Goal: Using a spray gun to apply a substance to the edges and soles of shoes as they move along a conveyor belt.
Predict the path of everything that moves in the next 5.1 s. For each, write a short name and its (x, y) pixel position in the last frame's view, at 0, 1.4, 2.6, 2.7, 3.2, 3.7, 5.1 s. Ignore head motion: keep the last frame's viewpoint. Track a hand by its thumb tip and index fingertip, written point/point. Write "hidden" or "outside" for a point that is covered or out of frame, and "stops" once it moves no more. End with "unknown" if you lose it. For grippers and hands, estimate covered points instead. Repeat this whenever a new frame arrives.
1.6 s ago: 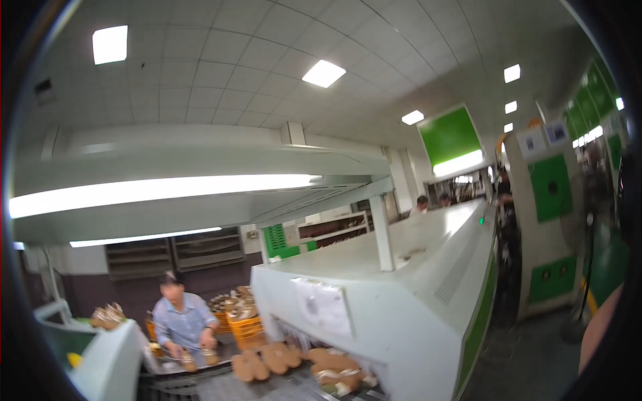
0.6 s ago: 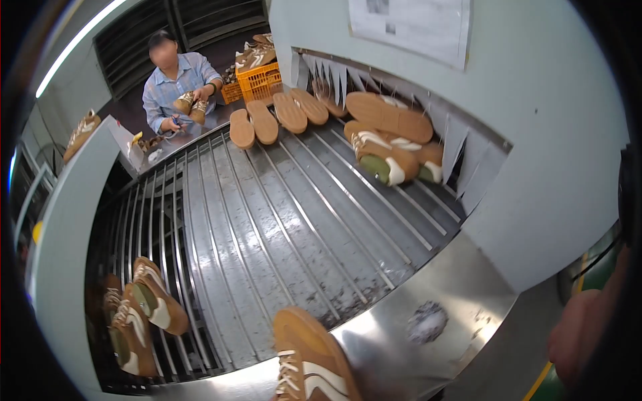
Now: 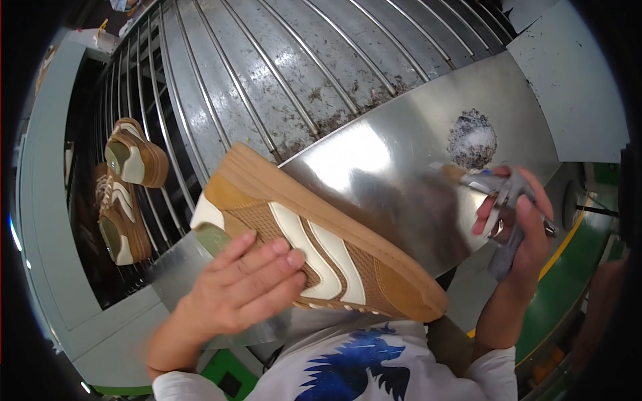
silver spray gun with brush tip: (507, 206) (491, 273) (458, 134) (481, 168) (480, 264) (489, 225) (413, 267)
brown sneaker with white stripes: (316, 246) (332, 241) (352, 253) (348, 256) (322, 219) outside outside
brown sneaker with white stripes: (137, 153) (137, 153) (137, 153) (137, 153) (137, 153) (147, 153) (331, 225)
left hand: (283, 289)/(295, 279) (291, 285)/(315, 266) (291, 338)/(280, 279) (287, 338)/(276, 281) (285, 291)/(260, 213) (138, 119)/(121, 116) (319, 314)/(289, 256)
right hand: (523, 197)/(501, 167) (498, 291)/(479, 244) (464, 131)/(446, 142) (496, 166)/(473, 163) (490, 275)/(480, 238) (505, 242)/(500, 203) (413, 313)/(414, 232)

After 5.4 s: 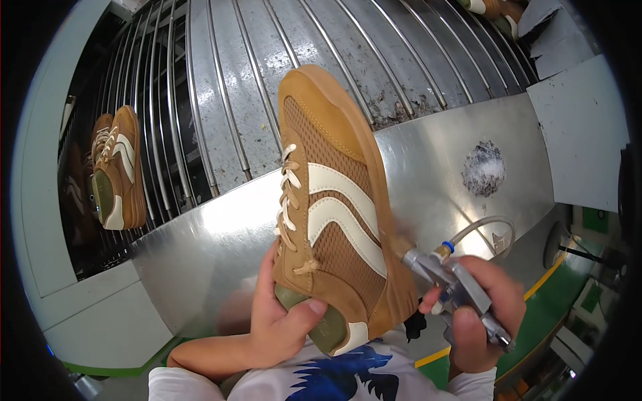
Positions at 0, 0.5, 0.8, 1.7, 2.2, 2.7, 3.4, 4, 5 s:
silver spray gun with brush tip: (456, 286) (487, 309) (506, 223) (417, 251) (485, 288) (512, 254) (479, 171) (497, 271) (478, 238)
brown sneaker with white stripes: (336, 213) (315, 229) (290, 192) (308, 247) (338, 255) (369, 264) (360, 256) (351, 263) outside
left hand: (318, 303)/(290, 235) (290, 297)/(283, 239) (281, 291)/(244, 209) (330, 319)/(344, 313) (319, 310)/(342, 311) (320, 307)/(344, 275) (269, 327)/(271, 260) (263, 326)/(257, 262) (455, 26)/outside
right hand: (462, 319)/(454, 257) (500, 319)/(489, 274) (517, 225)/(514, 199) (445, 262)/(429, 225) (507, 308)/(479, 271) (533, 257)/(503, 230) (492, 160)/(458, 174) (510, 277)/(489, 255) (499, 255)/(493, 219)

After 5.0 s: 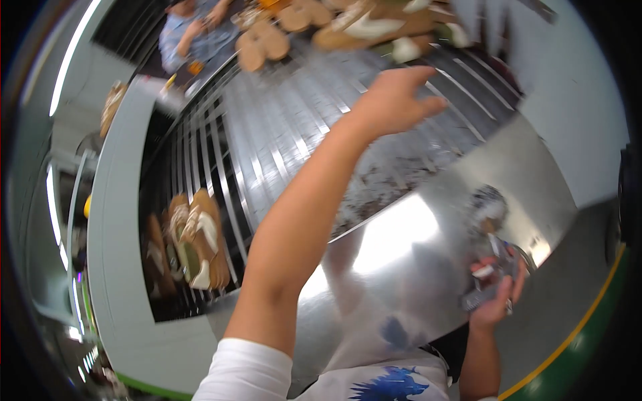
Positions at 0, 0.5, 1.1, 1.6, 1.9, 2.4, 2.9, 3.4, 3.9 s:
silver spray gun with brush tip: (496, 271) (501, 272) (470, 303) (425, 276) (431, 284) (453, 342) (525, 265) (395, 276) (390, 280)
brown sneaker with white stripes: (373, 28) (399, 35) stops
brown sneaker with white stripes: (205, 241) (209, 240) (364, 291) (369, 283) (373, 282) (369, 283) (366, 294) (342, 285) (341, 284)
left hand: (430, 106)/(419, 67) (201, 251)/(194, 237) (332, 332)/(344, 292) (350, 334)/(352, 291) (350, 337)/(351, 292) (348, 332)/(349, 285) (317, 324)/(322, 301) (327, 317)/(326, 314) (326, 319)/(325, 318)
right hand: (512, 281)/(511, 250) (516, 277)/(517, 247) (482, 308)/(481, 269) (424, 286)/(425, 252) (427, 292)/(436, 261) (453, 357)/(467, 325) (535, 263)/(531, 240) (395, 279)/(403, 256) (383, 285)/(407, 257)

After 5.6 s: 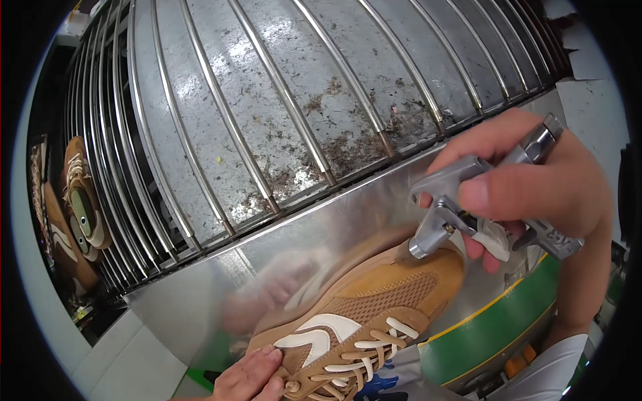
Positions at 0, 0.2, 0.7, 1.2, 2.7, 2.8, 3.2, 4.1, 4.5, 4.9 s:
silver spray gun with brush tip: (471, 198) (532, 224) (468, 337) (498, 295) (517, 267) (509, 313) (455, 383) (430, 389) outside outside
brown sneaker with white stripes: (351, 319) (369, 322) (388, 330) outside outside stops
brown sneaker with white stripes: (85, 197) (85, 197) (85, 197) (85, 197) (250, 301) (298, 305) (315, 301) (316, 296) (319, 298) (312, 299)
left hand: outside/(282, 372) outside/(279, 370) (280, 393)/(250, 349) outside (209, 359)/(203, 307) (285, 386)/(257, 323) (324, 389)/(303, 317) (327, 395)/(306, 311) (329, 398)/(307, 314) (326, 399)/(297, 314)
right hand: (471, 195)/(440, 194) (547, 222)/(508, 205) (463, 350)/(471, 317) (511, 309)/(509, 259) (540, 274)/(541, 240) (531, 325)/(527, 266) outside/(457, 347) outside/(446, 330) outside/(459, 351) outside/(469, 383)

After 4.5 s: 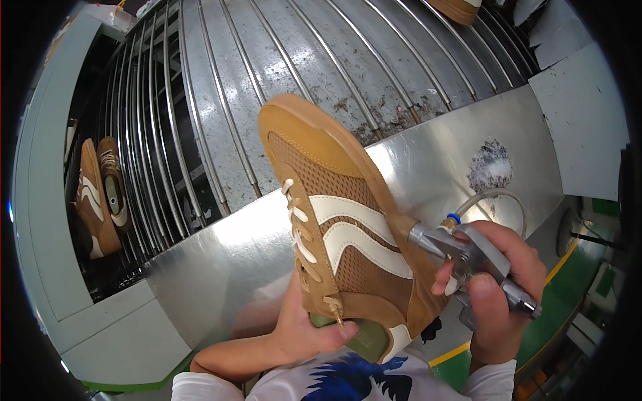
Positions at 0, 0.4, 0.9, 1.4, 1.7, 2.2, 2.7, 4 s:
silver spray gun with brush tip: (465, 261) (479, 305) (527, 248) (547, 231) (462, 245) (434, 243) (270, 189) (413, 239)
brown sneaker with white stripes: (349, 231) (344, 232) (324, 261) (363, 280) (341, 260) (316, 251) (301, 247) (315, 251)
left hand: (355, 326)/(338, 248) (352, 327)/(329, 249) (324, 324)/(314, 264) (322, 312)/(332, 300) (338, 312)/(350, 308) (349, 323)/(358, 315) (347, 330)/(358, 310) (350, 324)/(357, 313)
right hand: (479, 284)/(465, 225) (491, 335)/(486, 281) (538, 271)/(528, 224) (563, 229)/(544, 198) (491, 258)/(445, 211) (468, 251)/(437, 216) (228, 209)/(280, 171) (422, 255)/(410, 214)

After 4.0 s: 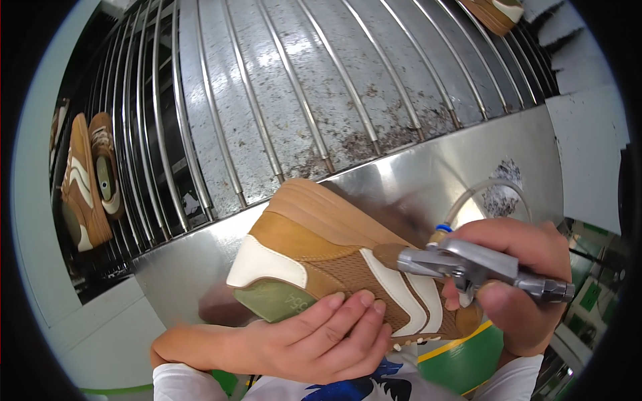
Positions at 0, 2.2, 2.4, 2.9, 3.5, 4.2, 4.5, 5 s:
silver spray gun with brush tip: (473, 269) (490, 183) (543, 220) (479, 323) (498, 265) (501, 260) (512, 251) (524, 272)
brown sneaker with white stripes: (346, 266) (420, 252) (432, 271) (390, 281) outside stops
brown sneaker with white stripes: (83, 183) (83, 183) (83, 183) (83, 183) (83, 183) (80, 176) (174, 214) (321, 273)
left hand: (367, 338)/(378, 327) (307, 370)/(323, 340) (310, 369)/(329, 327) (302, 368)/(278, 303) (453, 51)/(426, 16) (78, 190)/(68, 187) (153, 265)/(120, 209) (276, 368)/(276, 273)
right hand: (499, 294)/(459, 236) (486, 189)/(472, 188) (551, 218)/(525, 214) (473, 337)/(480, 308) (514, 279)/(514, 244) (518, 271)/(517, 234) (529, 259)/(530, 229) (534, 278)/(532, 248)

